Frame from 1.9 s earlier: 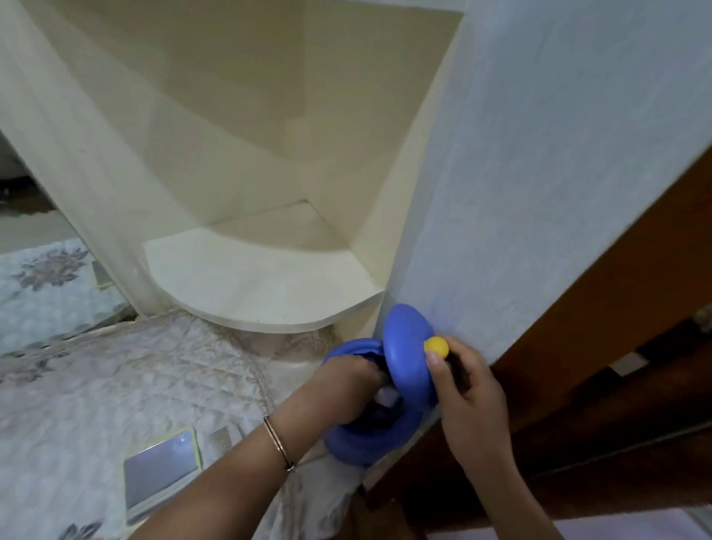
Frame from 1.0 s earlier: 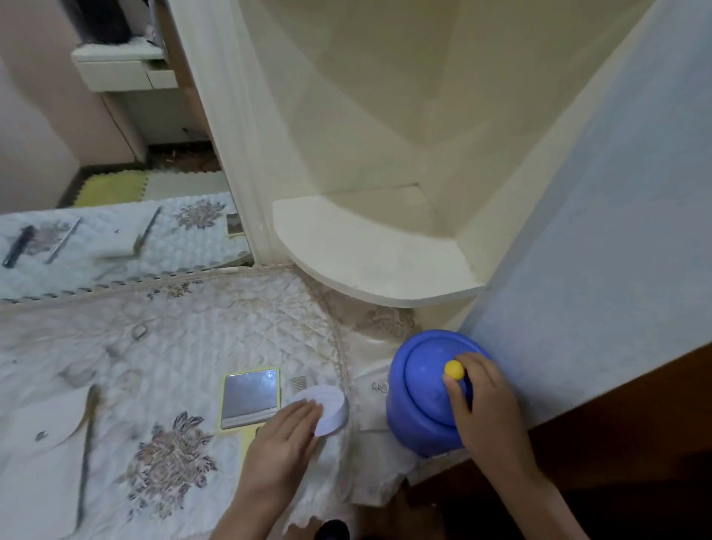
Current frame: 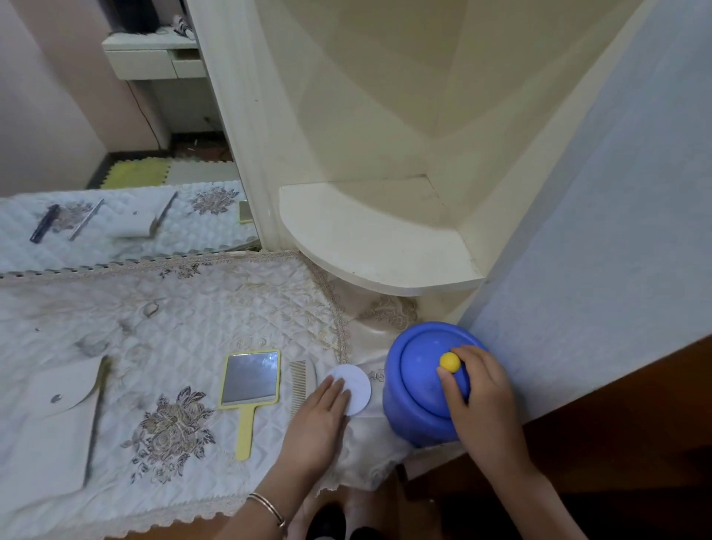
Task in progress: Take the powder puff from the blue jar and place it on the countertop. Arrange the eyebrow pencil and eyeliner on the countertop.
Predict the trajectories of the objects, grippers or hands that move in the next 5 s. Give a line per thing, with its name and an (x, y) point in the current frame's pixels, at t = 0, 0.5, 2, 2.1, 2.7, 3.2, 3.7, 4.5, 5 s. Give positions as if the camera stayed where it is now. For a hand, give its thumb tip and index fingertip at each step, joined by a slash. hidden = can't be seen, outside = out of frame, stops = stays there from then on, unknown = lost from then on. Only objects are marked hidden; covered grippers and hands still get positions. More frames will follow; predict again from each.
left hand: (347, 421)/(348, 410) (285, 459)/(283, 429) outside outside outside outside outside outside outside
right hand: (445, 365)/(450, 357) (430, 368)/(435, 343) outside outside outside outside outside outside outside

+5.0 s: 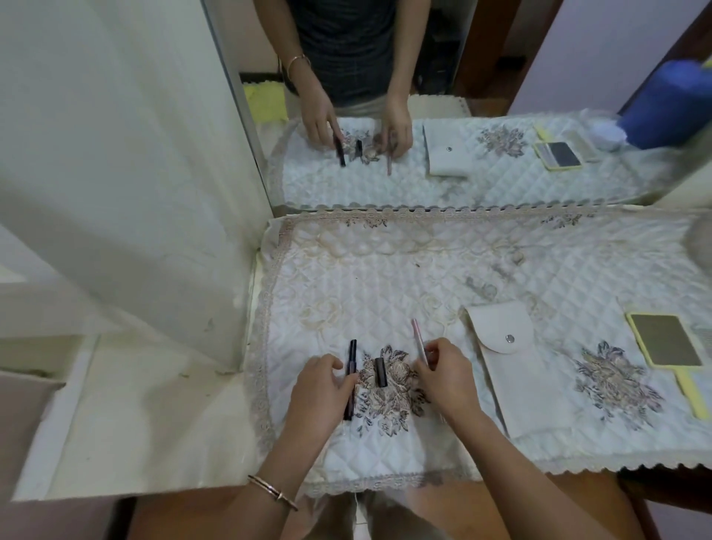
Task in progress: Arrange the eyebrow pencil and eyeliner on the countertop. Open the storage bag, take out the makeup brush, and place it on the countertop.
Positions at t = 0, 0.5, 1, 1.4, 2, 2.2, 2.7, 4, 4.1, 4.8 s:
slim silver-pink eyeliner: (422, 350) (388, 369) (376, 380) (393, 380) (399, 371) (400, 374) (426, 364) stops
small silver-pink eyeliner cap: hidden (401, 316) (396, 322) (438, 324) (416, 359) (411, 366) hidden (424, 361) stops
left hand: (354, 364)/(342, 356) (398, 375)/(397, 370) (381, 385)/(384, 389) (399, 370)/(400, 372) (400, 372)/(390, 378) (402, 375)/(392, 384) (437, 390)/(430, 376) (509, 347)/(475, 305) (494, 328)/(471, 289) (519, 326)/(490, 270)
right hand: (420, 359)/(424, 350) (387, 358)/(389, 350) (387, 325)/(387, 330) (432, 327)/(433, 331) (409, 359)/(416, 354) (411, 361)/(416, 356) (499, 385)/(497, 370) (510, 263)/(506, 259) (507, 273)/(503, 259) (517, 310)/(506, 295)

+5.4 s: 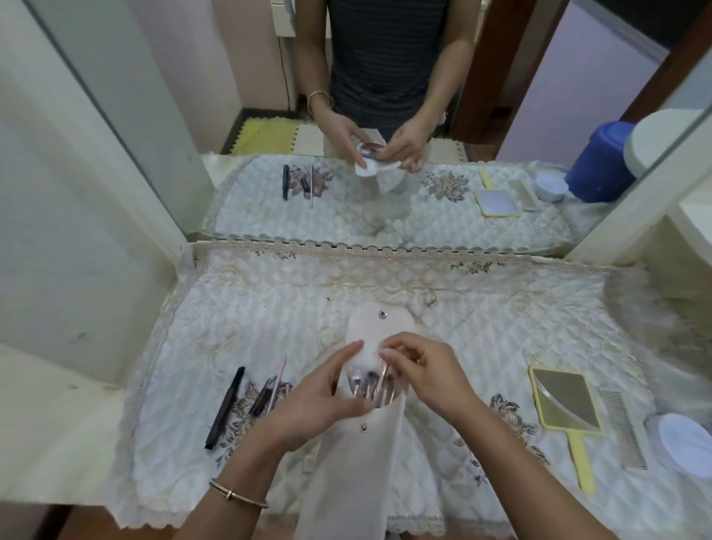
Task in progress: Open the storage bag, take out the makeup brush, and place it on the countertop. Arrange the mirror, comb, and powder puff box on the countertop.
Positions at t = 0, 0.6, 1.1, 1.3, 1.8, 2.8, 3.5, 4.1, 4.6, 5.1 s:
white snap-flap storage bag: (356, 454) (351, 476) (341, 483) (330, 484) (312, 482) (340, 447) (352, 437) (345, 432) (327, 418) (323, 385)
makeup brush in clear sleeve: (380, 382) (381, 393) (420, 322) (420, 387) (384, 433) stops
left hand: (371, 405)/(365, 343) (372, 423)/(360, 357) (356, 425)/(353, 366) (344, 427)/(307, 359) (324, 464)/(320, 410) (333, 392)/(356, 394) (345, 376)/(354, 367) (327, 415)/(306, 387) (340, 479)/(326, 432) (372, 441)/(357, 413)
right hand: (376, 353)/(375, 360) (352, 392)/(362, 397) (453, 275)/(457, 283) (433, 333)/(437, 335) (358, 348)/(368, 317) (356, 385)/(342, 378) (346, 396)/(340, 392) (339, 400)/(343, 397) (362, 408)/(370, 385) (569, 476)/(571, 456)

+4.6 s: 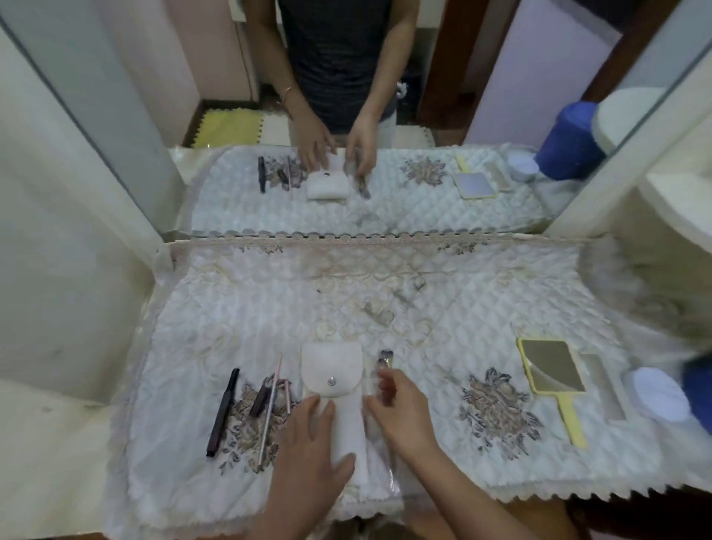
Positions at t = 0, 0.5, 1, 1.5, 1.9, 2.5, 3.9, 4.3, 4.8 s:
round white powder puff box: (657, 394) (657, 394) (657, 394) (657, 394) (657, 394) (657, 394) (545, 385) (554, 382) (557, 390)
white snap-flap storage bag: (332, 410) (326, 377) (331, 411) stops
yellow hand mirror: (552, 370) (552, 370) (568, 368) (542, 378) (422, 387) (435, 386) (443, 390) stops
cream comb: (603, 385) (603, 385) (608, 376) (594, 377) (475, 401) stops
left hand: (353, 467)/(332, 423) (380, 426)/(361, 401) (592, 412)/(558, 392) (526, 403)/(506, 385) (419, 427)/(399, 413) (457, 439)/(437, 430) (551, 373)/(549, 365) (551, 371)/(568, 368) (590, 382)/(550, 362)
right hand: (367, 395)/(373, 372) (564, 436)/(564, 417) (612, 405)/(608, 378) (593, 380)/(590, 371) (472, 385)/(464, 378) (529, 381)/(525, 366) (570, 420)/(535, 345) (584, 411)/(538, 344) (582, 438)/(534, 349)

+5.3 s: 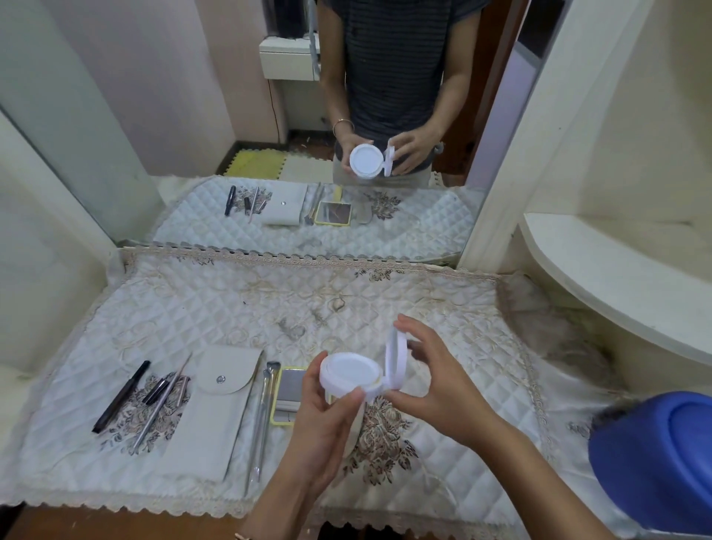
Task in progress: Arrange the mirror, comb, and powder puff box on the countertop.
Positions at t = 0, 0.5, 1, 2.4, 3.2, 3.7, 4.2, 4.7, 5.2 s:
round white powder puff box: (354, 375) (398, 402) (401, 421) stops
black eyebrow pencil: (121, 396) (121, 396) (121, 396) (121, 396) (121, 396) (134, 378) (137, 390) (155, 383) (153, 386)
slim silver-pink eyeliner: (160, 403) (160, 403) (160, 403) (160, 403) (160, 403) (160, 403) (160, 403) (166, 402) (181, 385)
white snap-flap storage bag: (211, 411) (211, 411) (211, 411) (211, 411) (211, 411) (212, 407) (235, 403) (229, 401) (229, 401)
yellow hand mirror: (288, 397) (288, 397) (288, 397) (311, 400) (321, 401) stops
left hand: (363, 393)/(337, 351) (423, 431)/(381, 387) (420, 448)/(377, 428) (308, 455)/(306, 414) (259, 449)/(269, 414) (134, 406)/(146, 382) (122, 399)/(134, 379) (148, 388)/(155, 371) (147, 386)/(153, 372)
right hand: (380, 391)/(388, 325) (432, 350)/(418, 338) (424, 361)/(414, 353) (348, 429)/(353, 428) (308, 445)/(319, 426) (194, 426)/(215, 391) (197, 430)/(219, 402) (175, 382)/(183, 378) (169, 391)/(174, 387)

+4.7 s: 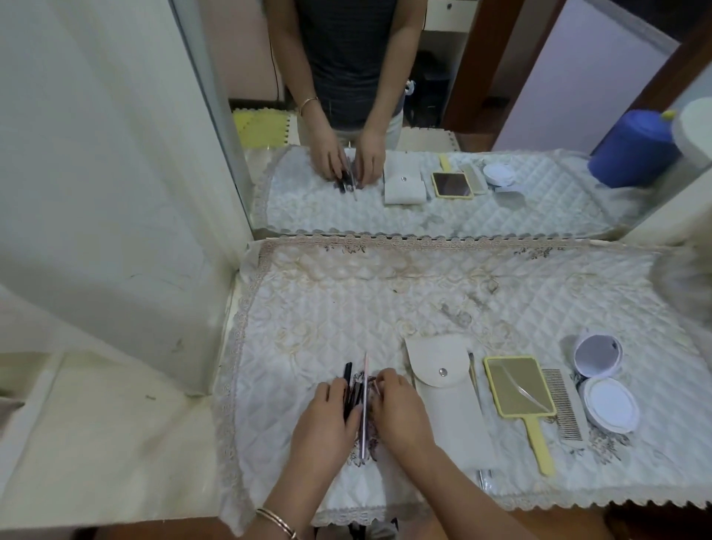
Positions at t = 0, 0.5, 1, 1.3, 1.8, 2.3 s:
black eyebrow pencil: (346, 387) (344, 391) (362, 393) stops
short black pencil cap: (356, 391) (355, 391) (374, 394) stops
slim silver-pink eyeliner: (364, 406) (374, 387) (387, 391) (386, 393) (387, 389) (389, 397)
left hand: (358, 395)/(348, 376) (354, 394)/(346, 377) (368, 396)/(361, 373) (377, 411)/(376, 382) (378, 415)/(377, 382) (378, 415)/(380, 389)
right hand: (377, 385)/(377, 380) (372, 395)/(376, 390) (393, 420)/(387, 395) (394, 413)/(383, 389) (395, 433)/(385, 401) (404, 418)/(395, 398)

